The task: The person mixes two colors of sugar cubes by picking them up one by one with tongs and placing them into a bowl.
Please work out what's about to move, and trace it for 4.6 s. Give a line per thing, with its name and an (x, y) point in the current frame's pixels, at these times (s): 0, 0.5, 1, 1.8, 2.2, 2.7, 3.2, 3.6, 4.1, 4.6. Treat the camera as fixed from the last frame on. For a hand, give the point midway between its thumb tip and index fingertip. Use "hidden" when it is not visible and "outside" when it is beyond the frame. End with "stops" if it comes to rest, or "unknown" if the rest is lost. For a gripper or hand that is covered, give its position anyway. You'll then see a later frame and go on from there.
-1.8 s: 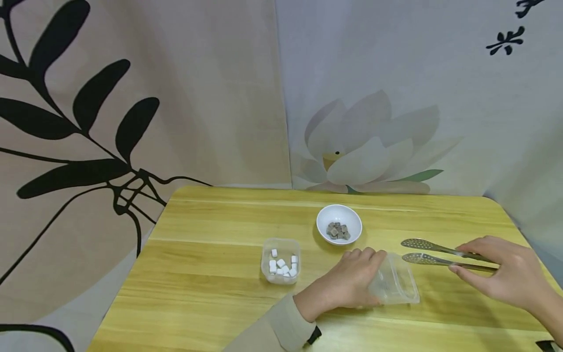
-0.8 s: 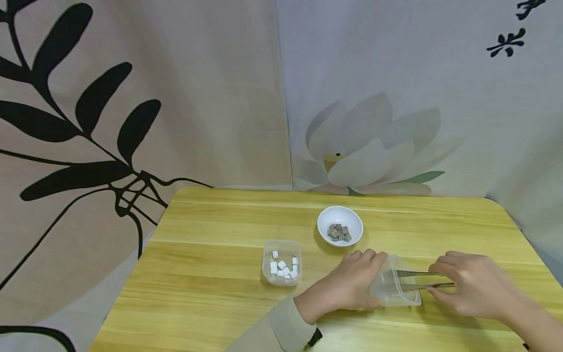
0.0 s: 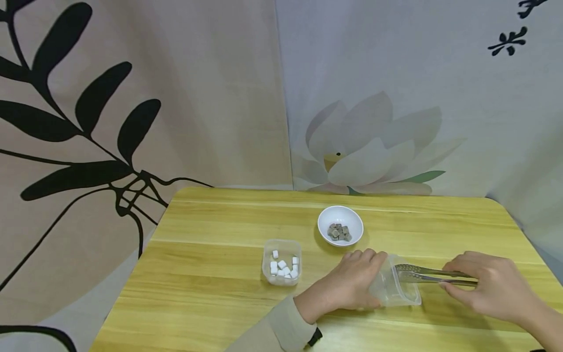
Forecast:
metal tongs: (435, 276) (450, 269) (449, 261) (401, 221) (385, 222) (393, 227) (395, 235) (393, 238) (393, 242) (393, 245)
left hand: (377, 281) (373, 282) (367, 287) (359, 287) (348, 271) (316, 253) (284, 249) (267, 252) (270, 262) (274, 262)
right hand: (435, 281) (450, 278) (447, 269) (403, 226) (389, 228) (393, 231) (395, 238) (393, 242) (392, 245) (391, 248)

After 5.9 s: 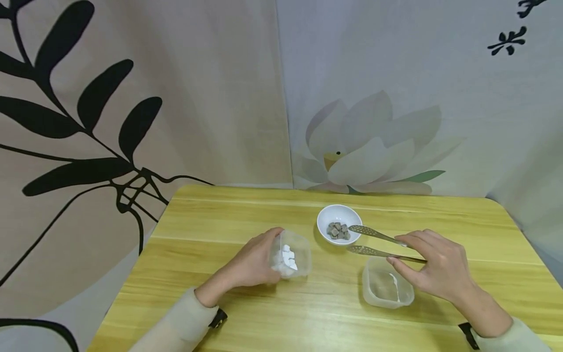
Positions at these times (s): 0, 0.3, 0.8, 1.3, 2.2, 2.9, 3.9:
metal tongs: (388, 246) (387, 247) (367, 247) (343, 245) (317, 255) (312, 257) (339, 247)
right hand: (387, 248) (386, 249) (367, 249) (342, 246) (320, 255) (317, 259) (341, 250)

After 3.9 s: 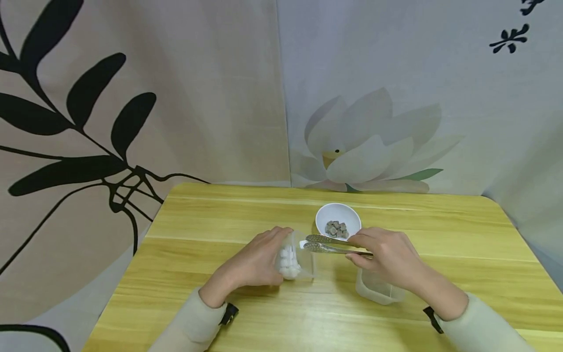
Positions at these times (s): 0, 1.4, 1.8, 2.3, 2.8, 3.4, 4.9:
metal tongs: (339, 246) (370, 226) (358, 236) (335, 252) (316, 251) (310, 254) (363, 223)
right hand: (340, 250) (374, 233) (363, 242) (337, 255) (322, 252) (316, 257) (366, 231)

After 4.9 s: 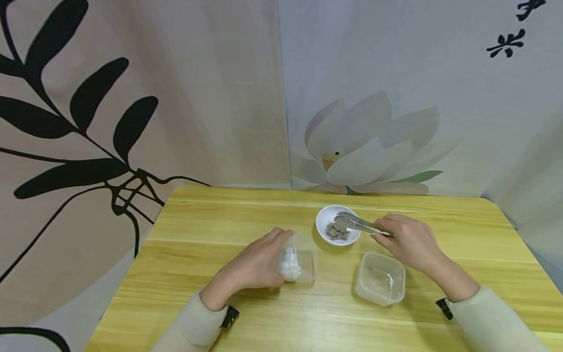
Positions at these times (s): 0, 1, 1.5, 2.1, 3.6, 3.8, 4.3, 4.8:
metal tongs: (363, 225) (342, 249) (331, 257) (322, 259) (319, 258) (315, 260) (310, 263) (316, 261)
right hand: (367, 232) (349, 254) (332, 258) (326, 260) (323, 259) stops

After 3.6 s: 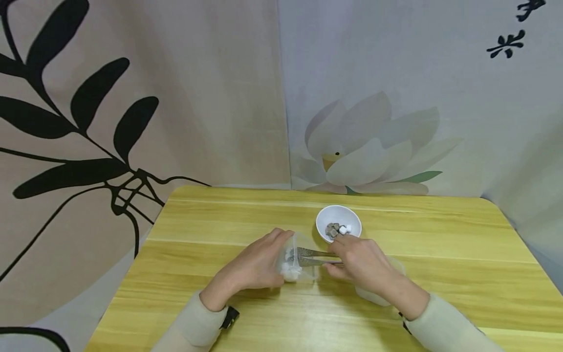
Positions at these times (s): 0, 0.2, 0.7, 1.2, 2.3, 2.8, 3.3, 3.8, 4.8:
metal tongs: (319, 258) (315, 260) (310, 263) (316, 261) (367, 228) (368, 229) (346, 247) (333, 254) (315, 266)
right hand: (323, 259) (321, 261) (317, 263) (322, 262) (372, 236) (374, 237) (352, 250) (338, 256) (326, 265)

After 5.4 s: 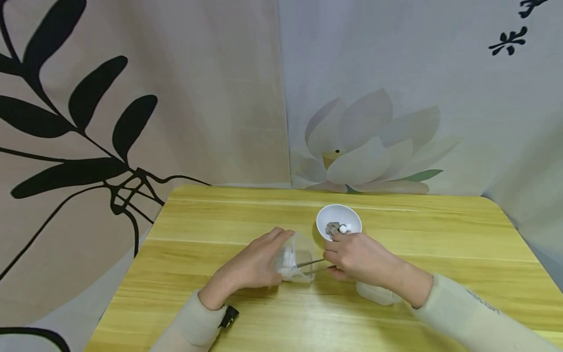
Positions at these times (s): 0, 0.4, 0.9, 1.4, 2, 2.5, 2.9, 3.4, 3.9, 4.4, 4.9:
metal tongs: (315, 266) (319, 264) (315, 265) (314, 266) (311, 266) (316, 262) (340, 247) (367, 219) (356, 231) (337, 246) (316, 251)
white sugar cube: hidden hidden hidden hidden hidden hidden (313, 245) (347, 227) (347, 227) (347, 227) hidden
right hand: (327, 264) (327, 266) (325, 265) (321, 266) (318, 268) (323, 262) (345, 249) (372, 226) (360, 233) (340, 247) (321, 251)

